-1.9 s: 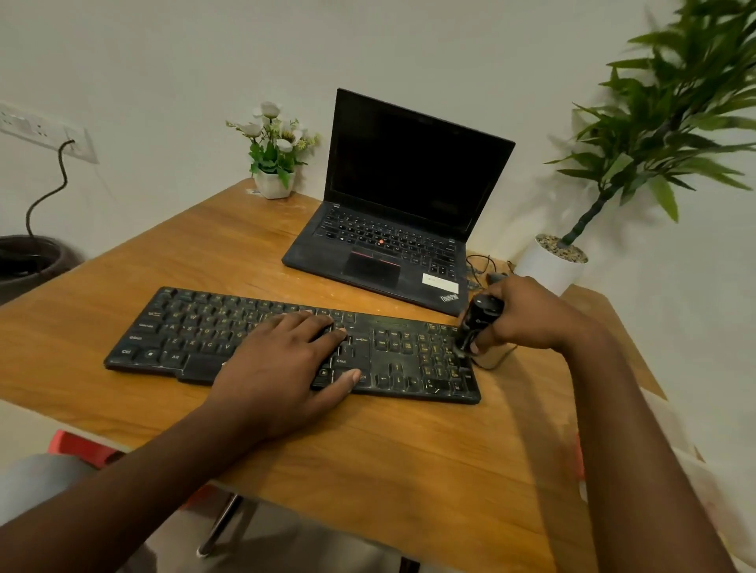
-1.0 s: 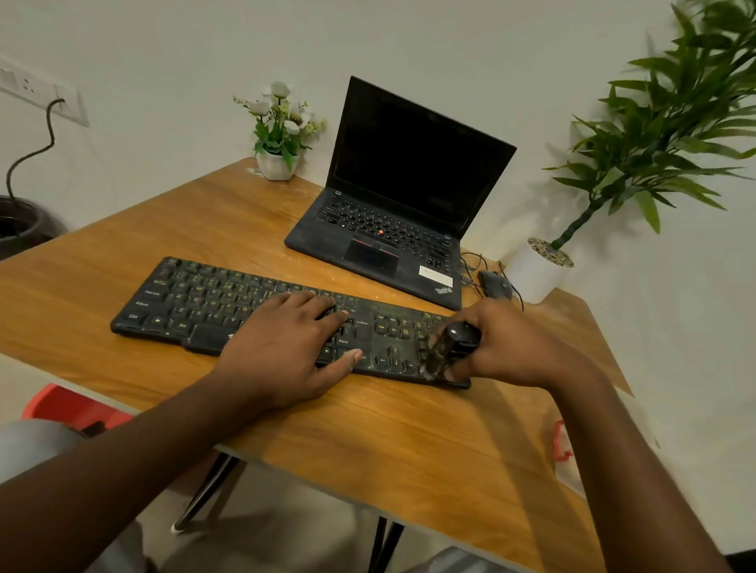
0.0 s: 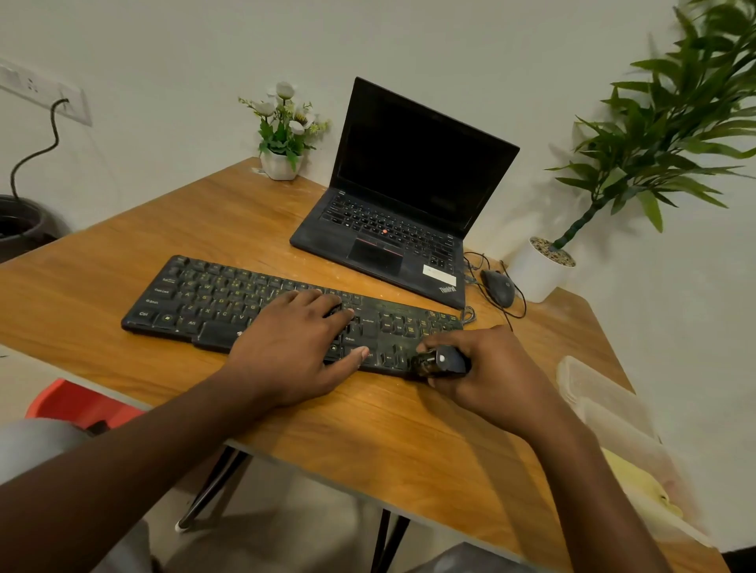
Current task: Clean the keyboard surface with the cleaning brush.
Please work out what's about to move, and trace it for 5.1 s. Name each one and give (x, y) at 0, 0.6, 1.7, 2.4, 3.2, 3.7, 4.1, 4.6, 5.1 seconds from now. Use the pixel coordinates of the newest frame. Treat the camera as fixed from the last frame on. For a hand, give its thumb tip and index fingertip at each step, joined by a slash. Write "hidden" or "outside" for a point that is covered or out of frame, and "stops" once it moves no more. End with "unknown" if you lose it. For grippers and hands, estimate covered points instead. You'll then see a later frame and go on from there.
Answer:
black cleaning brush: (438, 363) (441, 360) (485, 344) (481, 343) (473, 338) (457, 326) (471, 315) (458, 329) (446, 323)
right hand: (431, 381)/(416, 345) (437, 385)/(421, 352) (476, 370)/(475, 348) (478, 374)/(476, 351) (474, 366)/(468, 343) (454, 353)/(454, 328) (463, 342)/(468, 319) (461, 354)/(455, 330) (451, 347)/(444, 323)

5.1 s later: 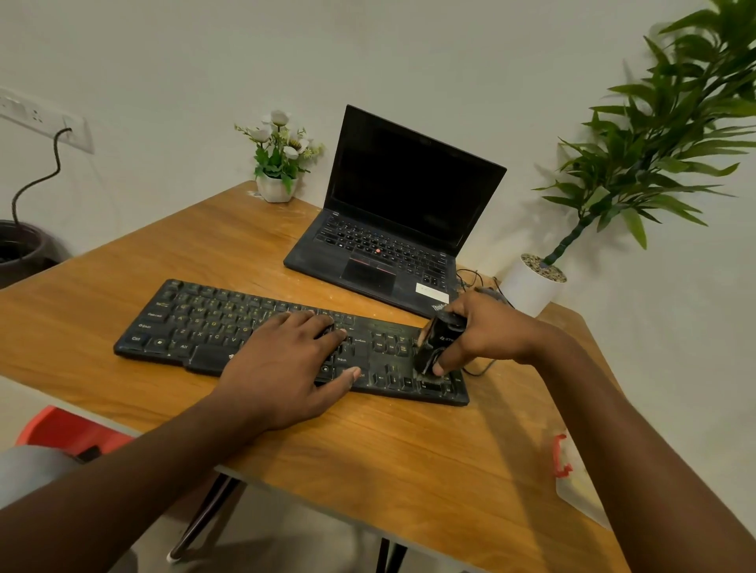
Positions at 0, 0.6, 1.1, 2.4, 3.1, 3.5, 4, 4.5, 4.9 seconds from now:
black cleaning brush: (437, 341) (428, 326) (442, 321) (402, 309) (398, 303) (378, 307) (299, 332) (161, 306) (257, 305)
left hand: (358, 367)/(343, 329) (357, 368)/(341, 331) (357, 368)/(341, 331) (357, 368)/(344, 329) (359, 367)/(342, 330) (290, 359)/(283, 324) (158, 412)/(127, 346) stops
right hand: (442, 366)/(435, 342) (425, 352)/(425, 328) (440, 349)/(438, 323) (401, 333)/(401, 310) (396, 329)/(398, 304) (370, 339)/(366, 307) (297, 366)/(291, 338) (164, 343)/(166, 314) (256, 338)/(262, 312)

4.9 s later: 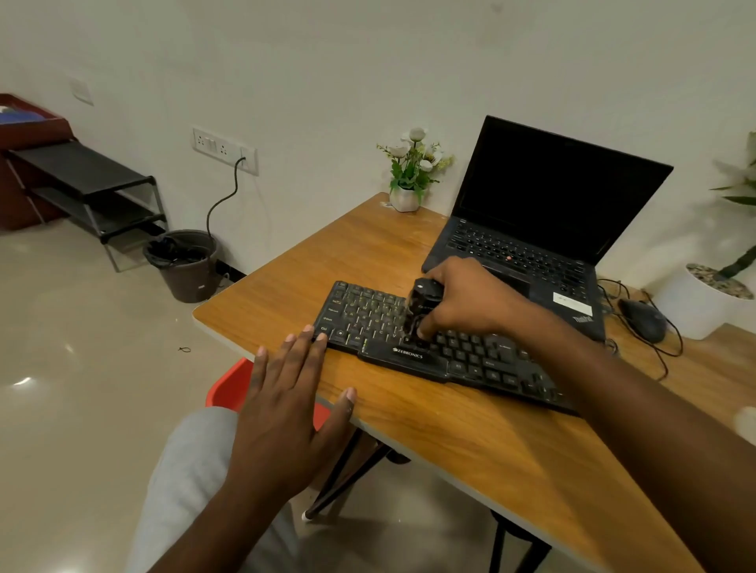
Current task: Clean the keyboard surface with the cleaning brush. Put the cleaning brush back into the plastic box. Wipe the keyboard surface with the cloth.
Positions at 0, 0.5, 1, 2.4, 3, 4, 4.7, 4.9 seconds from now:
black cleaning brush: (421, 307) (520, 358) (629, 452) outside outside stops
yellow cloth: hidden outside outside outside outside outside (623, 342) (573, 350)
left hand: (348, 390)/(320, 335) (377, 389)/(358, 340) (539, 403)/(524, 350) (712, 530)/(684, 478) outside outside/(755, 445) (526, 369)/(508, 318) (547, 390)/(526, 323)
right hand: (418, 336)/(422, 313) (511, 382)/(522, 334) (624, 471)/(638, 433) outside outside outside (628, 345)/(629, 326) (600, 360)/(584, 330)

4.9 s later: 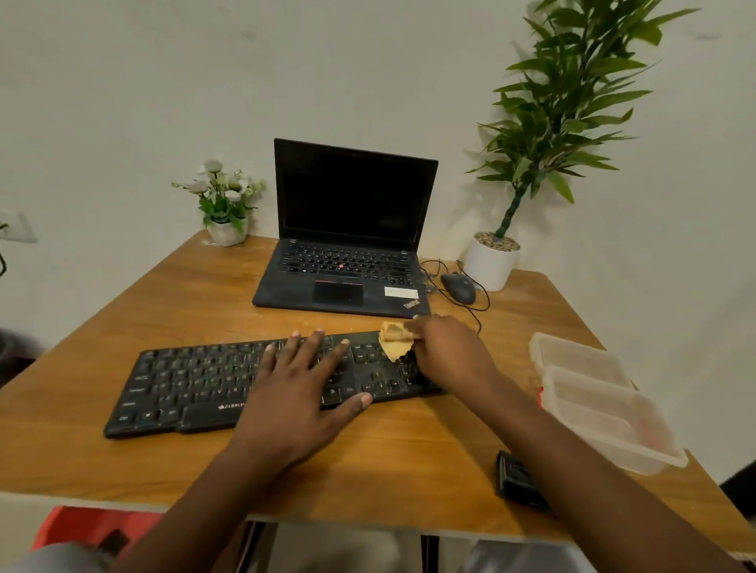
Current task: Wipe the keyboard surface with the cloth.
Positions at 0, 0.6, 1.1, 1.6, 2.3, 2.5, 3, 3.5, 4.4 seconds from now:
yellow cloth: (398, 339) (420, 378) (376, 335) (399, 348) (406, 358) (407, 339) (348, 343) (339, 345) (364, 366)
left hand: (368, 391)/(345, 333) (365, 394)/(342, 345) (364, 392)/(332, 342) stops
right hand: (418, 341)/(402, 319) (447, 371)/(416, 357) (378, 352)/(367, 331) (424, 356)/(398, 339) (428, 364)/(404, 346) (426, 343)/(409, 324) (362, 345)/(346, 330) (352, 348)/(338, 332) (384, 380)/(355, 368)

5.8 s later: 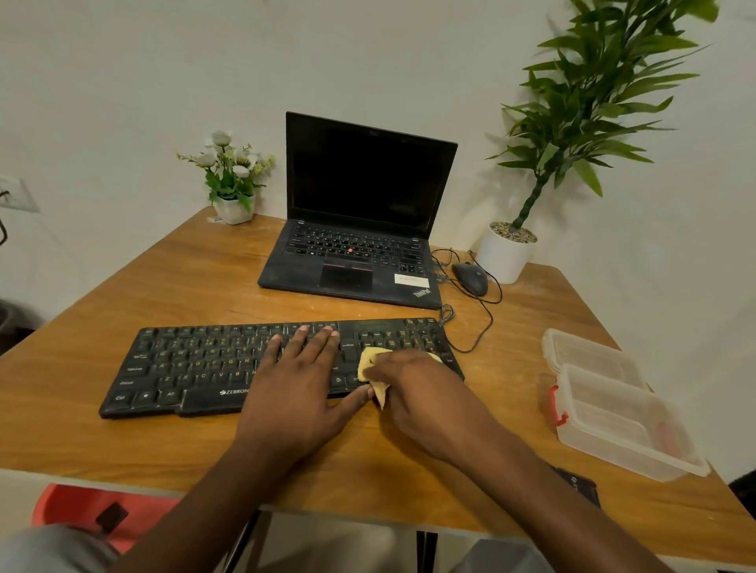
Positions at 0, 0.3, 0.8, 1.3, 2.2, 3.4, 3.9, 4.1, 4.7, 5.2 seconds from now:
yellow cloth: (377, 367) (413, 370) (410, 336) (413, 353) (307, 338) (214, 326) (227, 330) (277, 327) (236, 302) (140, 343)
left hand: (370, 384)/(336, 330) (373, 384)/(337, 327) (375, 384)/(338, 329) (373, 383)/(336, 327) (216, 409)/(197, 358) (212, 406)/(172, 348) (212, 403)/(170, 347) (214, 404)/(174, 349) (210, 404)/(174, 348) (209, 403)/(182, 354)
right hand: (387, 382)/(362, 363) (432, 389)/(402, 362) (422, 342)/(412, 327) (430, 374)/(406, 354) (316, 351)/(315, 350) (229, 322)/(214, 314) (261, 333)/(225, 329) (309, 324)/(274, 325) (260, 305)/(229, 289) (180, 354)/(165, 351)

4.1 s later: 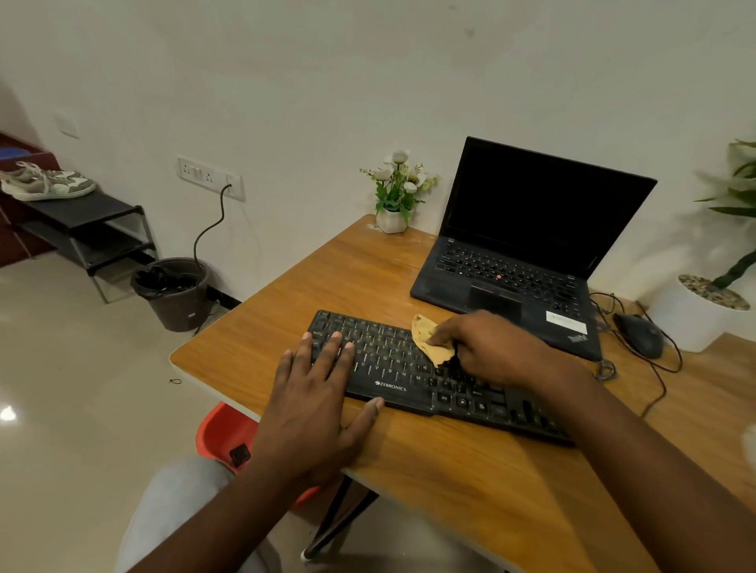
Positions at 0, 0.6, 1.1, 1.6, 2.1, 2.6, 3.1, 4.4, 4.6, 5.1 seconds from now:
yellow cloth: (431, 339) (404, 308) (325, 326) (451, 356) (484, 347) (308, 333) (419, 359) (342, 346) (344, 334) (345, 329)
left hand: (380, 397)/(350, 338) (378, 396)/(351, 337) (376, 394)/(354, 344) (377, 395)/(351, 339) (371, 394)/(349, 344) (360, 392)/(349, 379) (359, 390)/(344, 362) (322, 406)/(320, 374) (316, 408)/(314, 377) (313, 411)/(314, 380)
right hand: (463, 344)/(428, 337) (425, 316)/(399, 295) (353, 343)/(339, 337) (478, 360)/(441, 343) (509, 350)/(476, 328) (342, 350)/(316, 335) (447, 365)/(410, 344) (372, 351)/(333, 335) (372, 339)/(335, 320) (369, 333)/(340, 320)

